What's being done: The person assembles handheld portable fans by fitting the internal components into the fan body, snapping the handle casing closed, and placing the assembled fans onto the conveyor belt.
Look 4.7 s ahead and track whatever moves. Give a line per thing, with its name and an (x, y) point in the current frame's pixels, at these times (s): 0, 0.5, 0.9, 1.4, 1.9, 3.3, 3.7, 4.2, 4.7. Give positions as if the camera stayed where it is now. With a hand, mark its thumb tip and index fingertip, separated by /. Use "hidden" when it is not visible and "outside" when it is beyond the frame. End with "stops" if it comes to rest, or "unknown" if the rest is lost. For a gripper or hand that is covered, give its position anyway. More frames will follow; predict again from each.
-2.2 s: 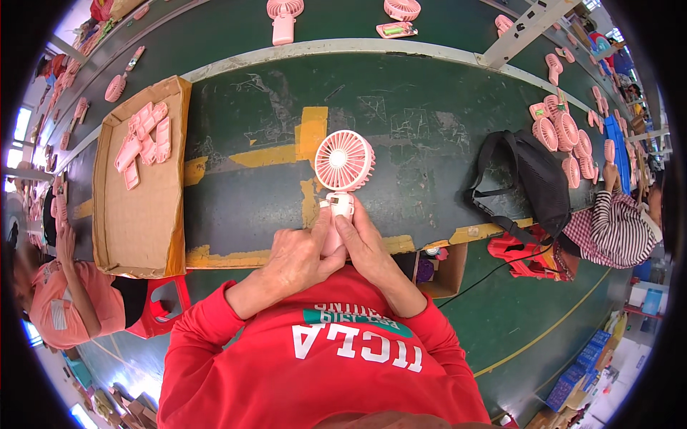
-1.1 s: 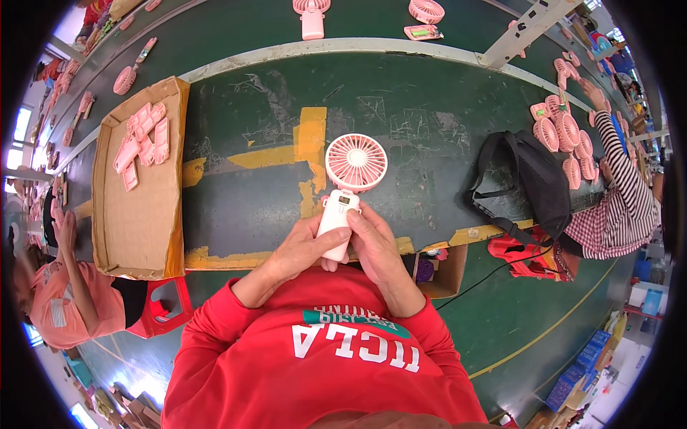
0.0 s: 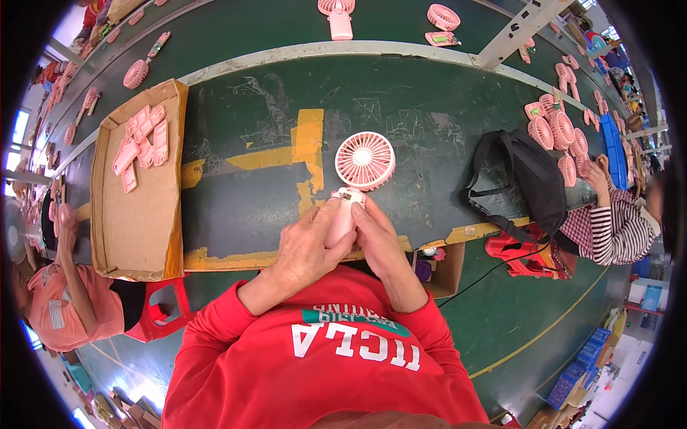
pink handle cover: (342, 220) (338, 218) (335, 223) (331, 227) (334, 227) (297, 184) (297, 184) (300, 177) (304, 201)
left hand: (347, 234)/(335, 200) (346, 234)/(331, 196) (341, 238)/(329, 201) (335, 245)/(327, 206) (339, 243)/(327, 204) (336, 218)/(345, 208) (335, 219)/(349, 209) (322, 206)/(326, 180) (302, 222)/(291, 198)
right hand: (354, 204)/(345, 191) (351, 211)/(346, 188) (345, 218)/(341, 194) (338, 215)/(335, 200) (354, 208)/(340, 201) (344, 219)/(340, 204) (347, 216)/(339, 201) (358, 210)/(343, 201) (357, 209)/(342, 202)

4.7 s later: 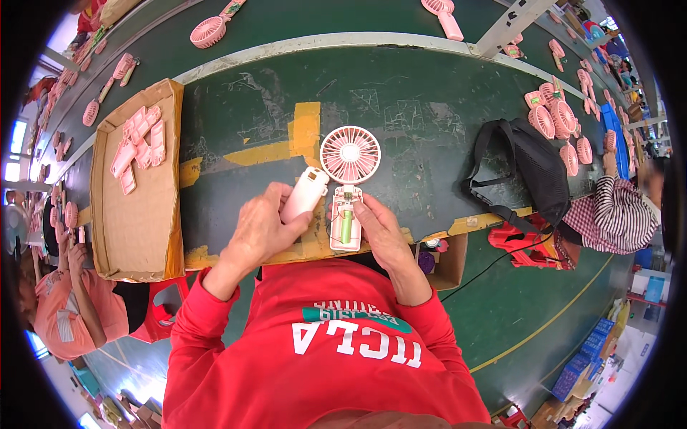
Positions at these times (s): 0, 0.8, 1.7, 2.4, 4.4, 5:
pink handheld fan: (349, 180) (346, 178) (344, 181) (355, 176) (245, 12) outside
pink handle cover: (304, 196) (335, 221) (337, 220) (342, 218) (238, 27) outside
pink handheld fan: (215, 26) (215, 26) (215, 26) (215, 26) (215, 26) outside
left hand: (302, 217)/(290, 193) (342, 239)/(325, 200) (340, 244)/(325, 205) (348, 230)/(340, 229) (245, 39)/(240, 21) (342, 17)/(318, 3)
right hand: (357, 203)/(342, 195) (350, 205)/(338, 193) (345, 218)/(337, 192) (353, 210)/(342, 190) (369, 174)/(363, 170) (374, 181)/(369, 177)

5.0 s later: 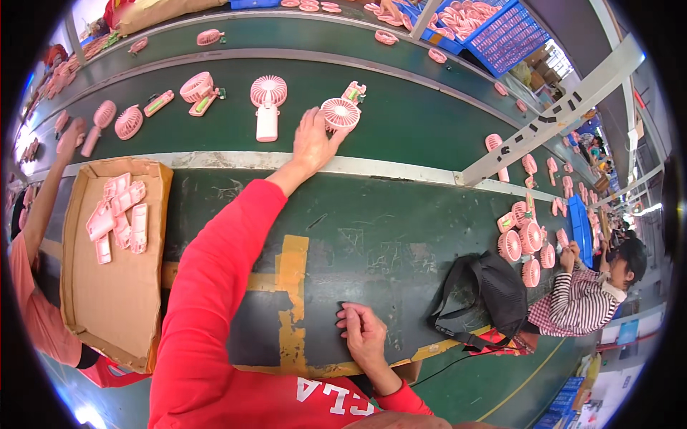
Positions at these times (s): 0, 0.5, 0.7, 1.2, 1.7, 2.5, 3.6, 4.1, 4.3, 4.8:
pink handheld fan: (342, 110) (362, 111) (363, 120) (356, 289) (331, 314) (341, 321) (334, 318) (327, 312) (328, 311) (327, 325)
left hand: (343, 131)/(322, 108) (362, 131)/(332, 113) (356, 134)/(333, 121) (312, 221)/(314, 208) (295, 246)/(299, 235) (297, 246)/(300, 236) (296, 247)/(298, 237) (296, 249)/(298, 239) (299, 250)/(302, 238) (313, 294)/(302, 248)

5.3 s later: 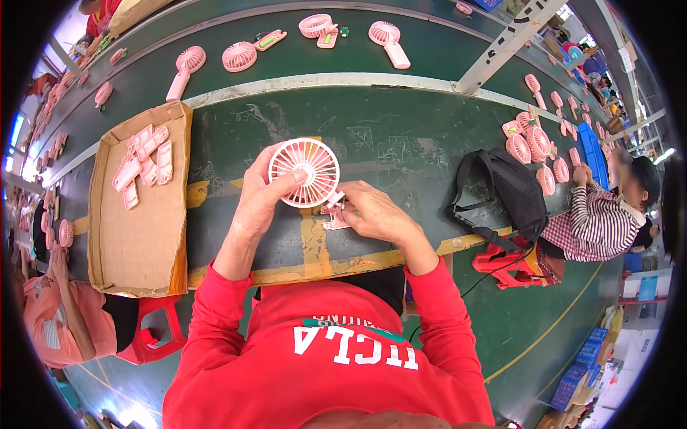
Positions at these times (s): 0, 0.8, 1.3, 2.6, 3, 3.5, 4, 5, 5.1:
pink handheld fan: (312, 181) (300, 183) (326, 208) (344, 202) stops
left hand: (302, 172)/(297, 146) (277, 159)/(280, 138) (318, 189)/(313, 156) (345, 218)/(349, 223) (334, 215)/(338, 217) (342, 228)/(340, 218) (338, 222)/(337, 223) (339, 223)/(344, 213) (338, 225)/(345, 213)
right hand: (345, 206)/(337, 184) (347, 213)/(339, 216) (336, 245)/(326, 233) (346, 220)/(341, 225) (346, 215)/(337, 220) (351, 215)/(339, 217) (362, 208)/(342, 214) (359, 215)/(344, 217) (359, 215)/(344, 217)

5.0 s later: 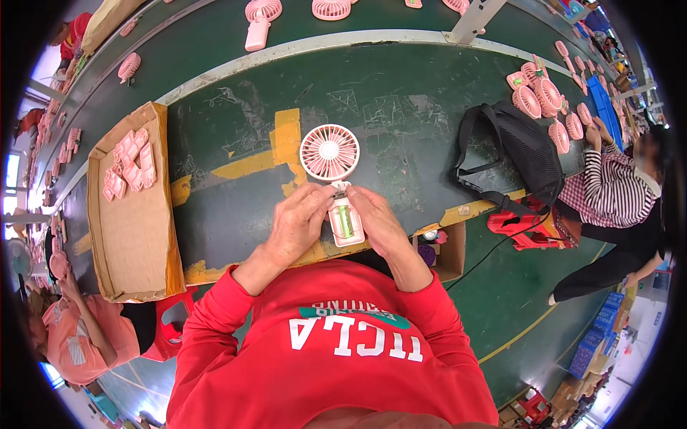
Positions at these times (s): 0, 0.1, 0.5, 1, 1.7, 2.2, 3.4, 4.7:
left hand: (327, 201)/(331, 190) (327, 203)/(332, 189) (324, 212)/(337, 194) (324, 215)/(340, 201) (337, 202)/(334, 202) (336, 207)/(337, 202) (320, 221)/(325, 212) (233, 179)/(235, 181)
right hand: (350, 189)/(336, 191) (351, 189)/(336, 192) (340, 206)/(330, 196) (338, 210)/(330, 195) (338, 211)/(328, 198) (338, 208)/(330, 193) (341, 187)/(328, 190) (346, 183)/(332, 187)

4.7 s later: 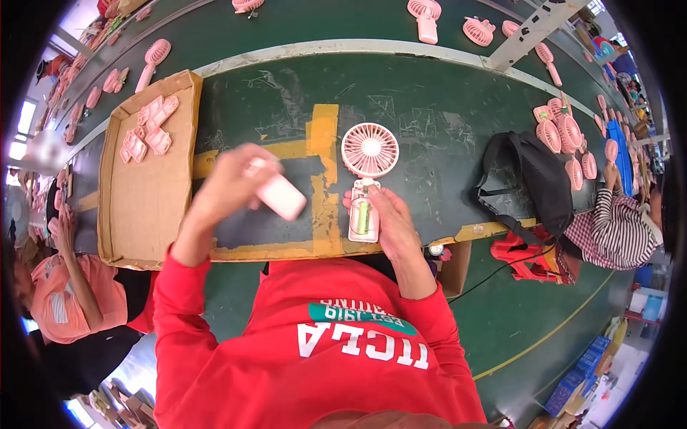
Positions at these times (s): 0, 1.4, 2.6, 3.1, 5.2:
pink handheld fan: (368, 175) (364, 176) (363, 174) (357, 174) (381, 166)
pink handle cover: (276, 191) (311, 190) (339, 209) (348, 212) (363, 206)
left hand: (265, 163)/(264, 165) (343, 212)/(353, 201) (344, 230)/(324, 195) (354, 231)/(336, 193) (365, 220)/(362, 223)
right hand: (373, 186)/(358, 187) (368, 190)/(355, 188) (368, 203)/(355, 184) (363, 212)/(350, 185) (374, 187)/(365, 175)

